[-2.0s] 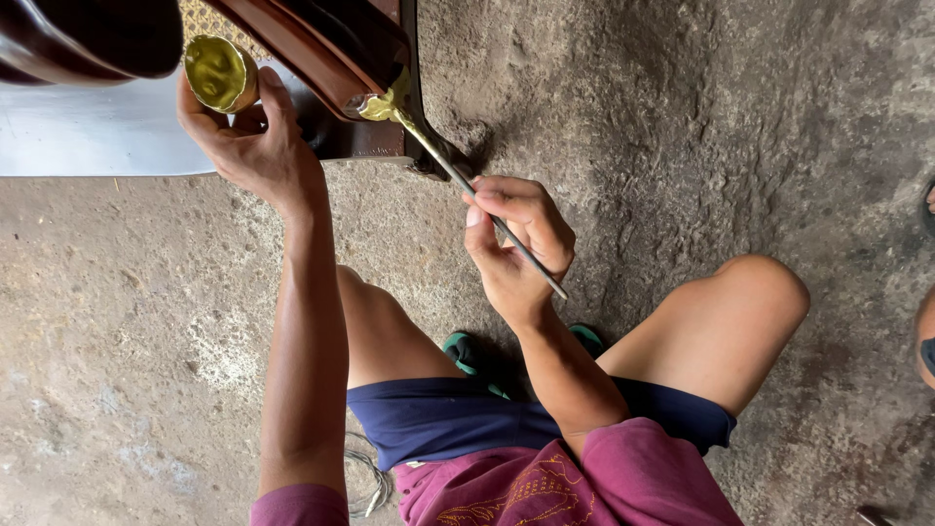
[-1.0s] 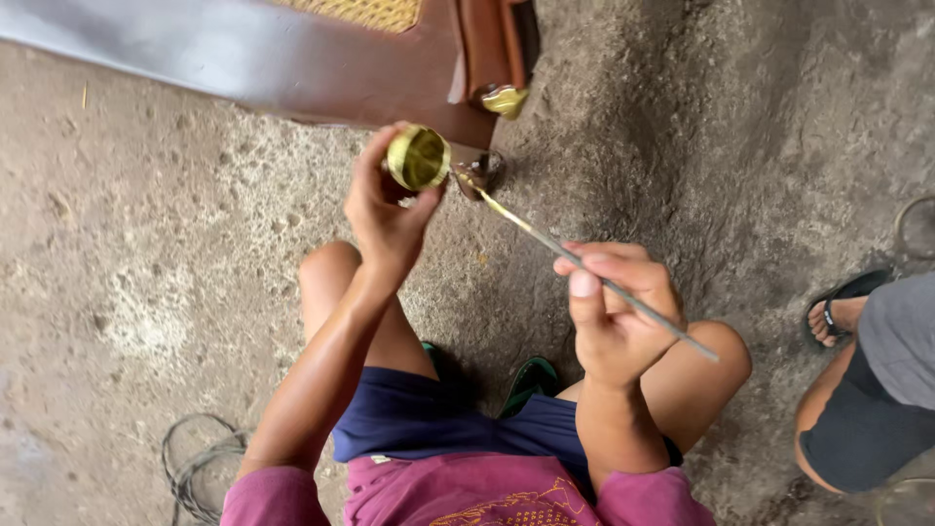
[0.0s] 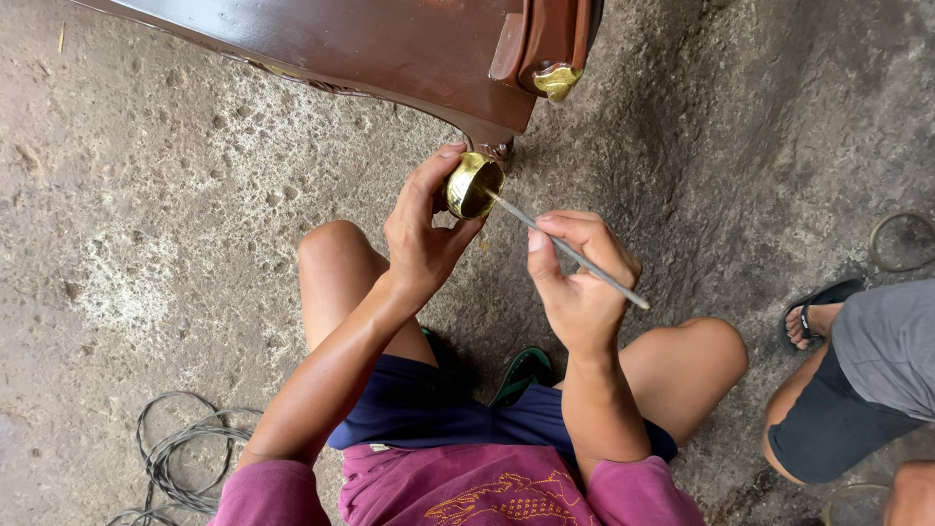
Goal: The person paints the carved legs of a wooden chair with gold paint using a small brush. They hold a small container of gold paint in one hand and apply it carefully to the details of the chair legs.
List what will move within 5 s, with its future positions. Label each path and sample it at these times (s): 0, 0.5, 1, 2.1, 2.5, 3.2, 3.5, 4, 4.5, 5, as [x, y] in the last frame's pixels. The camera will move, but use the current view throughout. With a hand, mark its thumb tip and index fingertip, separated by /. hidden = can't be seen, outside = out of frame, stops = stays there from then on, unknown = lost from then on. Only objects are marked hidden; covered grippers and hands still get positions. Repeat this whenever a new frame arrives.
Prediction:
small cup of gold paint: [472, 186] [463, 159] outside outside outside outside outside outside outside outside
thin gray paintbrush: [565, 248] [631, 221] [661, 181] [660, 156] [667, 157] [631, 183] [622, 179] [615, 182] [642, 179] [663, 174]
left hand: [487, 207]/[454, 154] [485, 177]/[445, 122] [439, 2]/outside [435, 11]/outside [430, 12]/outside [421, 16]/outside [422, 14]/outside [421, 12]/outside [429, 8]/outside [434, 10]/outside
right hand: [539, 235]/[551, 227] [642, 221]/[639, 213] [650, 169]/[657, 169] [640, 147]/[651, 143] [644, 145]/[655, 138] [623, 176]/[630, 170] [609, 177]/[628, 170] [604, 186]/[617, 181] [627, 165]/[640, 167] [644, 152]/[658, 152]

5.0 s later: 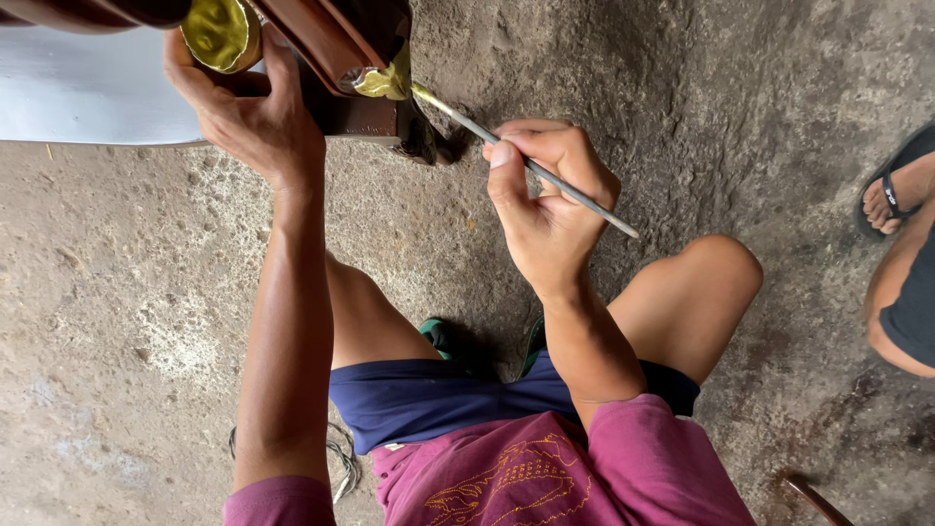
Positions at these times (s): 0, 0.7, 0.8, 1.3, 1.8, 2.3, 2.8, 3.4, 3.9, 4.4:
thin gray paintbrush: [524, 161] [505, 155] [502, 155] [496, 151] [499, 157] [495, 153] [510, 164] [496, 168] [505, 158] [502, 156]
right hand: [495, 141]/[508, 138] [510, 168]/[518, 154] [508, 171]/[515, 157] [500, 161]/[507, 150] [503, 171]/[512, 158] [501, 167]/[509, 154] [508, 172]/[516, 162] [490, 173]/[498, 163] [501, 169]/[507, 161] [499, 156]/[504, 146]

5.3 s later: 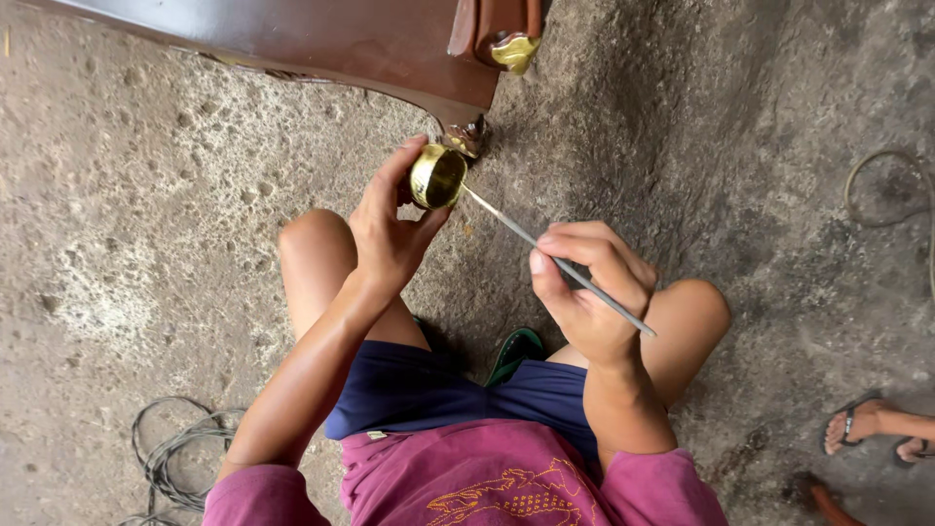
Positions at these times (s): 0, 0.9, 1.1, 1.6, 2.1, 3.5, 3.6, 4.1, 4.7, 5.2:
small cup of gold paint: [435, 177] [451, 184] [444, 180] [440, 163] [363, 53] hidden hidden hidden hidden outside
thin gray paintbrush: [557, 259] [550, 241] [571, 218] [591, 179] [650, 178] [611, 148] [607, 144] [592, 153] [606, 145] [617, 139]
left hand: [454, 199]/[416, 143] [465, 208]/[428, 148] [463, 201]/[424, 141] [459, 195]/[414, 134] [382, 83]/[323, 36] outside outside outside/[349, 7] outside outside
right hand: [537, 251]/[555, 246] [527, 231]/[538, 223] [558, 214]/[567, 204] [598, 189]/[597, 190] [650, 188]/[668, 169] [591, 140]/[605, 131] [591, 137]/[606, 128] [576, 142]/[591, 137] [590, 134]/[605, 127] [603, 141]/[621, 130]

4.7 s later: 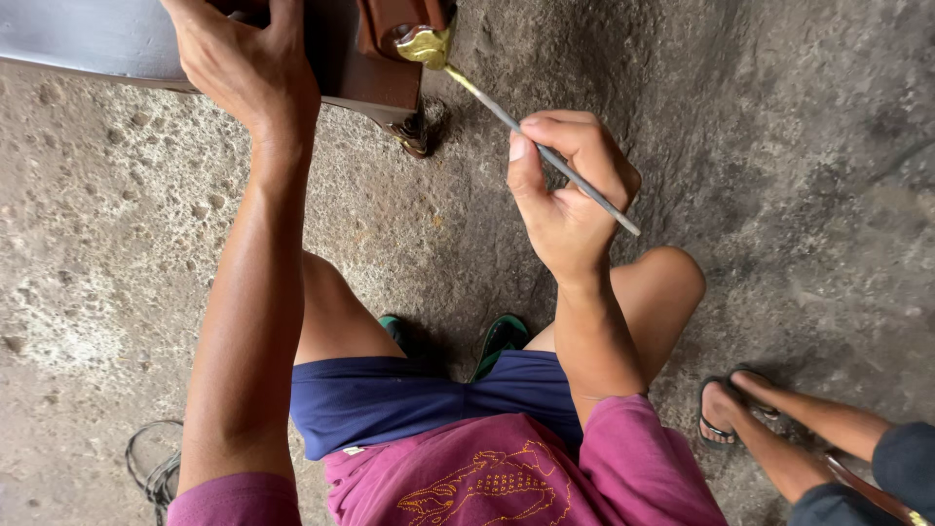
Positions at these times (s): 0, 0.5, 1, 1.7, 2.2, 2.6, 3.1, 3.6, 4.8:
thin gray paintbrush: [542, 149] [557, 136] [559, 130] [528, 160] [524, 167] [522, 163] [536, 148] [535, 150] [538, 158]
right hand: [523, 137]/[537, 129] [542, 140]/[560, 127] [540, 127]/[557, 114] [511, 156]/[528, 144] [505, 168]/[526, 162] [513, 162]/[530, 153] [529, 155]/[542, 144] stops

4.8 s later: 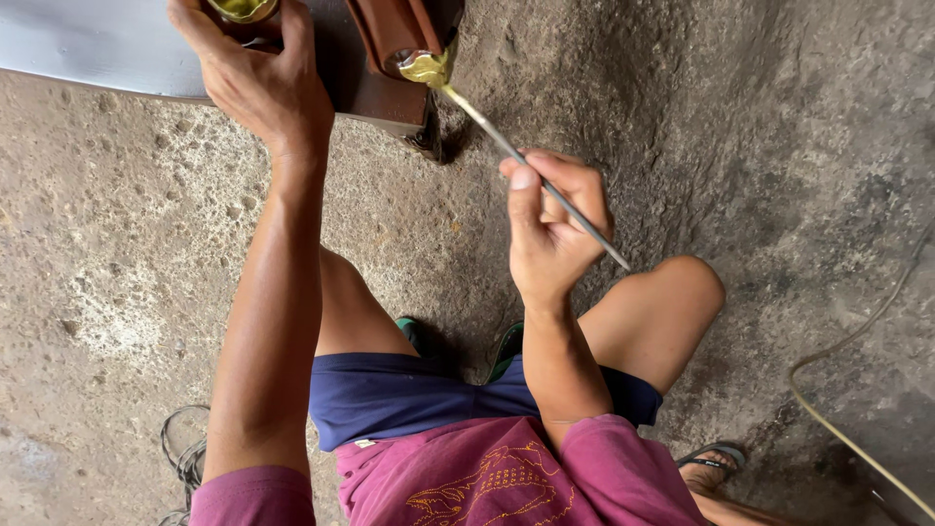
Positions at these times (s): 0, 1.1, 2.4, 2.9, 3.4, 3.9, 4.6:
small cup of gold paint: [241, 7] hidden outside outside outside outside outside
thin gray paintbrush: [535, 175] [499, 180] [549, 163] [547, 148] [529, 155] [535, 165] [530, 159]
left hand: outside [305, 1]/[275, 46] outside [271, 10]/outside [259, 3]/outside [259, 11]/outside [258, 23]/outside
right hand: [526, 175]/[540, 167] [487, 173]/[500, 163] [538, 166]/[552, 153] [530, 154]/[547, 138] [519, 161]/[534, 150] [523, 164]/[540, 155] [525, 166]/[535, 154]

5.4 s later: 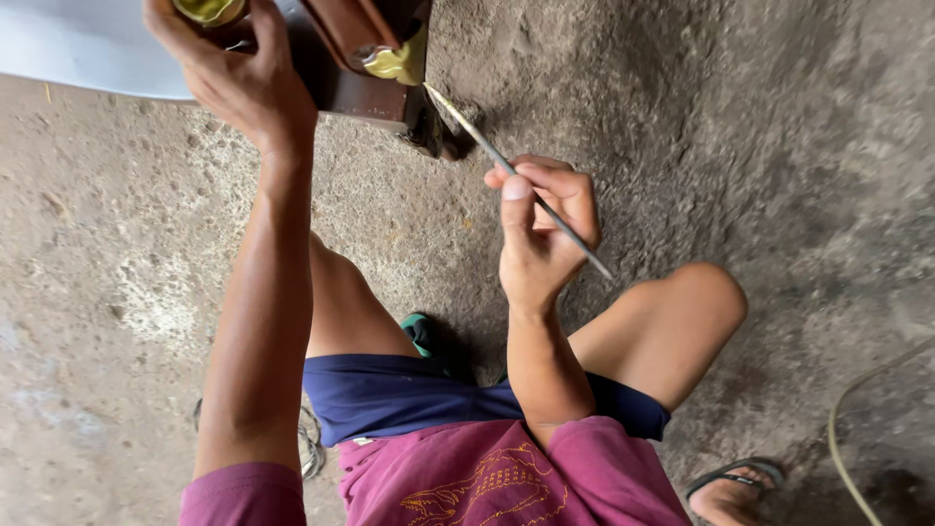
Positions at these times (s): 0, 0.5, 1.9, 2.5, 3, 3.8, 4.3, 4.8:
small cup of gold paint: [210, 9] outside hidden hidden hidden hidden hidden hidden
thin gray paintbrush: [519, 181] [743, 208] hidden hidden hidden hidden hidden hidden
right hand: [515, 180]/[525, 171] [757, 217]/[776, 196] unknown

